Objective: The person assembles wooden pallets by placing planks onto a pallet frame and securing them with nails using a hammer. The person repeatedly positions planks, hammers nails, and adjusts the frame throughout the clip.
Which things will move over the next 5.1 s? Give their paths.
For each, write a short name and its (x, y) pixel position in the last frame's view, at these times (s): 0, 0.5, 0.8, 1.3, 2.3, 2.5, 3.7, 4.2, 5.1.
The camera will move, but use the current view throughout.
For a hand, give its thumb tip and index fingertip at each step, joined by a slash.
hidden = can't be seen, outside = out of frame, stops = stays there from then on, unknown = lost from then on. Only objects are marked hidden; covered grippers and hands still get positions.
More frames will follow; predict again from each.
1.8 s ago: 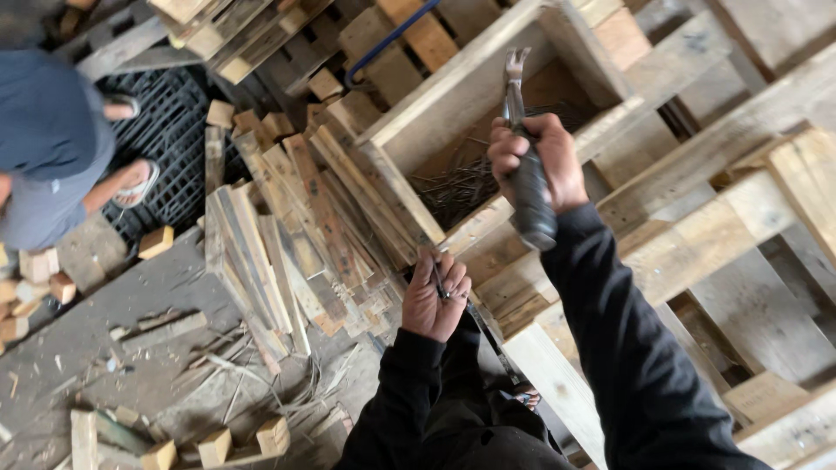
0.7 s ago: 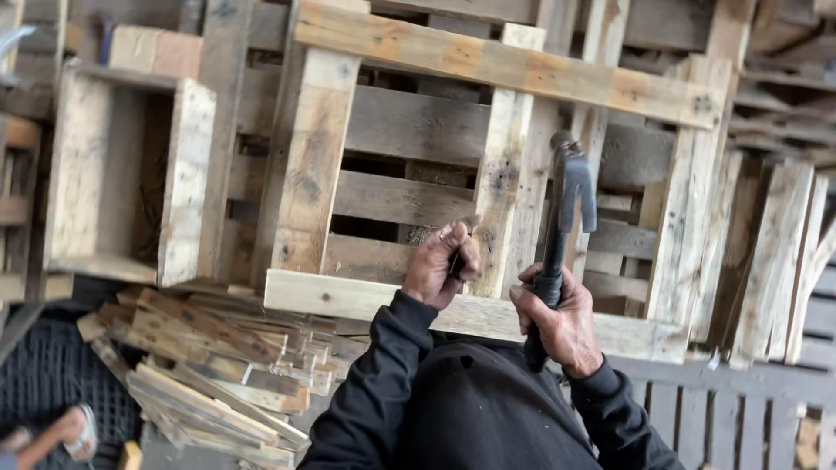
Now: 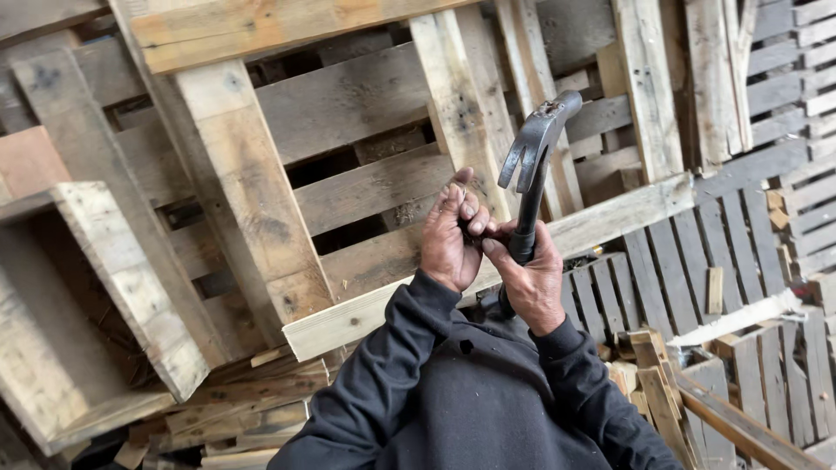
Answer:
claw hammer with black handle: (530, 198) (575, 229) (613, 242) (703, 267) (702, 255) (655, 308) (687, 276) (746, 273) outside
handful of nails: (468, 227) (498, 244) (523, 249) (593, 277) (627, 283) (616, 253) (643, 201) (626, 183) (630, 178)
left hand: (452, 186)/(471, 174) (472, 203)/(490, 216) (498, 208)/(517, 228) (572, 245)/(592, 263) (655, 248)/(649, 252) (644, 262)/(634, 256) (666, 213)/(667, 204) (635, 184)/(632, 179) (640, 174)/(636, 169)
right hand: (487, 244)/(501, 230) (527, 264)/(539, 256) (556, 275)/(569, 266) (639, 294)/(653, 291) (649, 274)/(647, 269) (634, 328)/(623, 330) (674, 311)/(663, 311) (733, 314)/(711, 311) (817, 296)/(788, 292)

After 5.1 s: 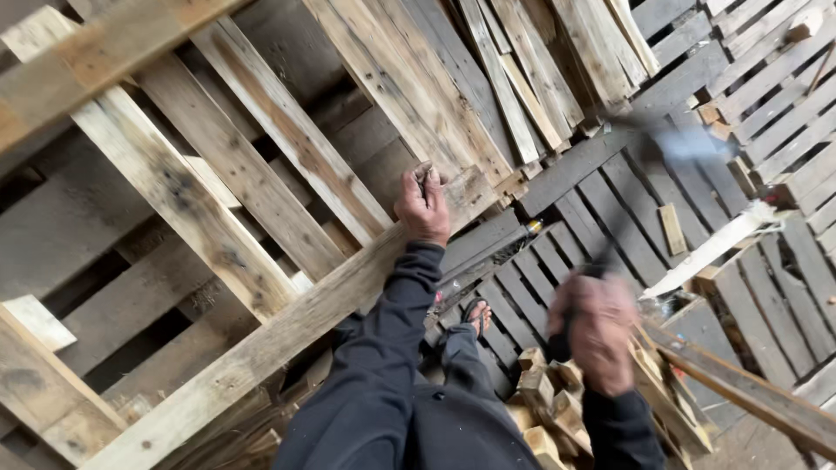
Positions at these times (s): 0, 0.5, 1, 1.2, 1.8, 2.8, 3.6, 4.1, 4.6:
claw hammer with black handle: (617, 222) (556, 240) (520, 243) (505, 255) (496, 265) (587, 225) (512, 242) (510, 240) (491, 249)
handful of nails: (423, 176) (422, 176) (419, 172) (416, 197) (434, 178) (414, 165) (407, 164) (409, 163) (349, 215)
left hand: (429, 169)/(428, 164) (426, 160)/(427, 165) (404, 148)/(418, 168) (406, 162)/(415, 176) (460, 174)/(453, 167) (413, 146)/(419, 156) (410, 154)/(416, 161) (411, 148)/(416, 156) (340, 194)/(350, 202)
right hand: (596, 275)/(578, 274) (531, 293)/(527, 301) (511, 292)/(509, 303) (493, 288)/(491, 299) (488, 296)/(487, 307) (583, 283)/(558, 284) (511, 278)/(514, 292) (510, 292)/(510, 304) (482, 312)/(481, 323)

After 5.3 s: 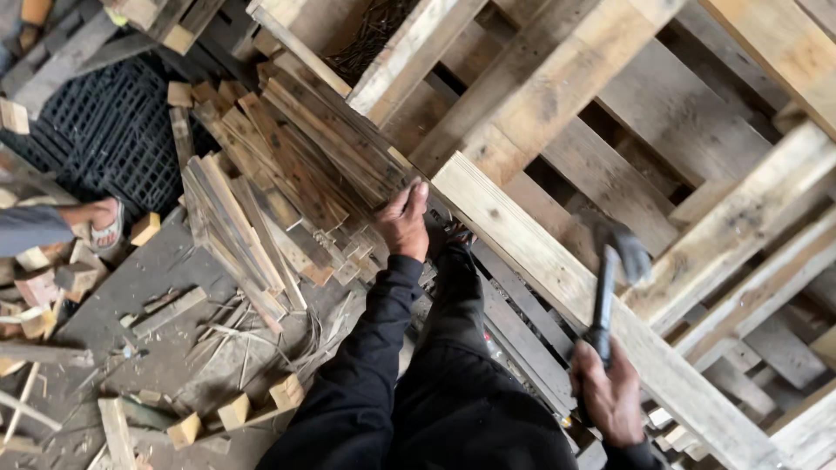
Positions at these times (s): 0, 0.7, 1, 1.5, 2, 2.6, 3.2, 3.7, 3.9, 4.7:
claw hammer with black handle: (604, 303) (568, 243) (561, 213) (529, 148) (534, 176) (514, 144) (504, 149) (580, 172) (623, 197) (622, 195)
handful of nails: (406, 202) (430, 192) (432, 197) (442, 203) (439, 208) hidden hidden hidden hidden hidden
left hand: (423, 185)/(420, 178) (447, 180)/(441, 176) (446, 180)/(442, 176) (455, 186)/(448, 174) (454, 187)/(440, 169) (467, 200)/(447, 186) (466, 201)/(451, 190) (465, 200)/(464, 200) stops
right hand: (581, 346)/(580, 351) (568, 271)/(574, 306) (576, 253)/(575, 268) (559, 187)/(578, 210) (565, 214)/(579, 233) (547, 162)/(569, 193) (535, 171)/(561, 196) (606, 201)/(592, 235) (635, 208)/(608, 239) (627, 243)/(627, 267)

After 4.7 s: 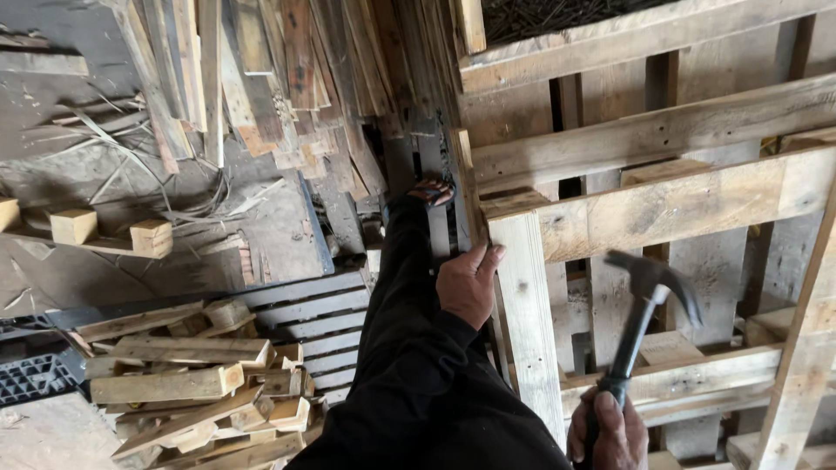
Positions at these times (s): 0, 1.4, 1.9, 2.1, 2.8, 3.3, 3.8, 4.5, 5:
claw hammer with black handle: (631, 342) (536, 301) (534, 308) (534, 309) (533, 307) (578, 315) (597, 323) (553, 300) (557, 300)
handful of nails: hidden (465, 235) (471, 252) (481, 247) (495, 210) (489, 199) (491, 199) (460, 172) hidden
left hand: (502, 249)/(493, 235) (479, 223)/(483, 206) (487, 227)/(491, 229) (490, 213)/(501, 225) (527, 201)/(528, 190) (527, 210)/(528, 202) (524, 211)/(528, 203) (492, 168)/(490, 166) (505, 227)/(486, 208)
right hand: (610, 390)/(587, 393) (523, 343)/(524, 342) (522, 349)/(520, 342) (522, 352)/(521, 346) (523, 351)/(520, 352) (554, 369)/(547, 357) (569, 371)/(559, 353) (539, 339)/(537, 339) (543, 341)/(542, 344)

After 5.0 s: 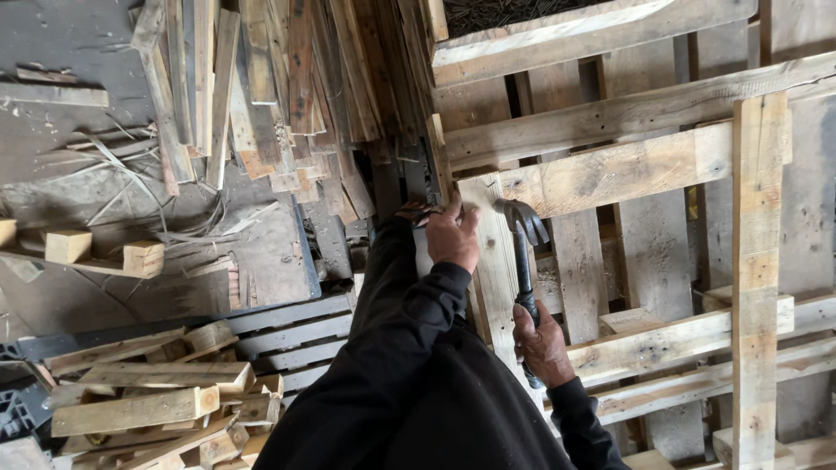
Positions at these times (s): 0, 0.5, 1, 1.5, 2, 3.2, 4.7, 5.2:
claw hammer with black handle: (524, 272) (607, 279) (525, 249) (542, 248) (526, 244) (522, 297) (516, 295) (521, 277)
handful of nails: hidden hidden hidden hidden hidden (462, 235) (458, 203) (456, 199)
left hand: (475, 207)/(458, 195) (473, 208)/(446, 201) (475, 200)/(454, 235) (479, 194)/(460, 223) (478, 204)/(453, 239) (461, 211)/(460, 216) (486, 207)/(482, 203) (486, 215)/(483, 206)
right hand: (514, 307)/(515, 317) (553, 294)/(543, 291) (554, 286)/(546, 276) (564, 271)/(548, 288) (541, 281)/(534, 278) (516, 338)/(510, 346) (510, 330)/(507, 339) (520, 321)/(516, 329)

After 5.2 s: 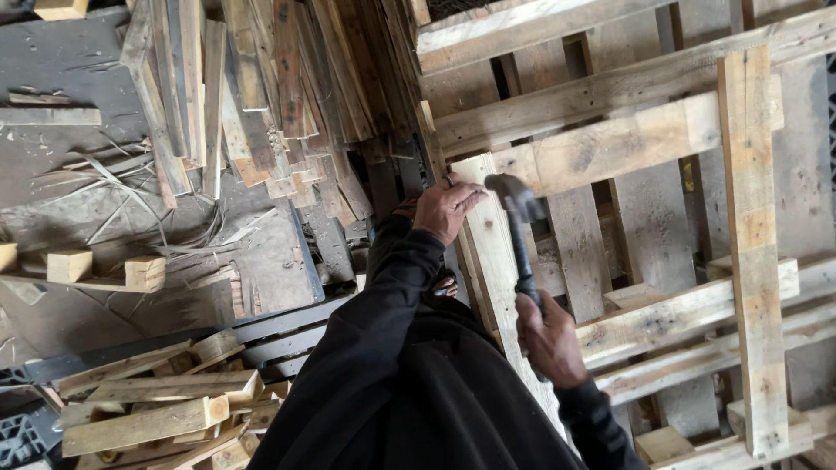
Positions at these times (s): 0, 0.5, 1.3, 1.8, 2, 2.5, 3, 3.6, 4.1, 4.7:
claw hammer with black handle: (521, 257) (546, 249) (671, 321) (619, 296) (636, 207) (504, 263) (521, 374) outside outside outside
left hand: (482, 198)/(478, 189) (471, 114)/(460, 135) (467, 113)/(458, 132) (466, 116)/(455, 139) (466, 112)/(453, 128) (457, 123)/(436, 113) (542, 148)/(526, 147) (530, 333)/(526, 325) (554, 367)/(535, 336) (549, 364)/(527, 330)
right hand: (523, 300)/(520, 310) (545, 289)/(538, 300) (573, 298)/(561, 296) (570, 296)/(557, 301) (599, 293)/(582, 303) (496, 312)/(511, 294) (506, 417)/(503, 425) outside outside outside

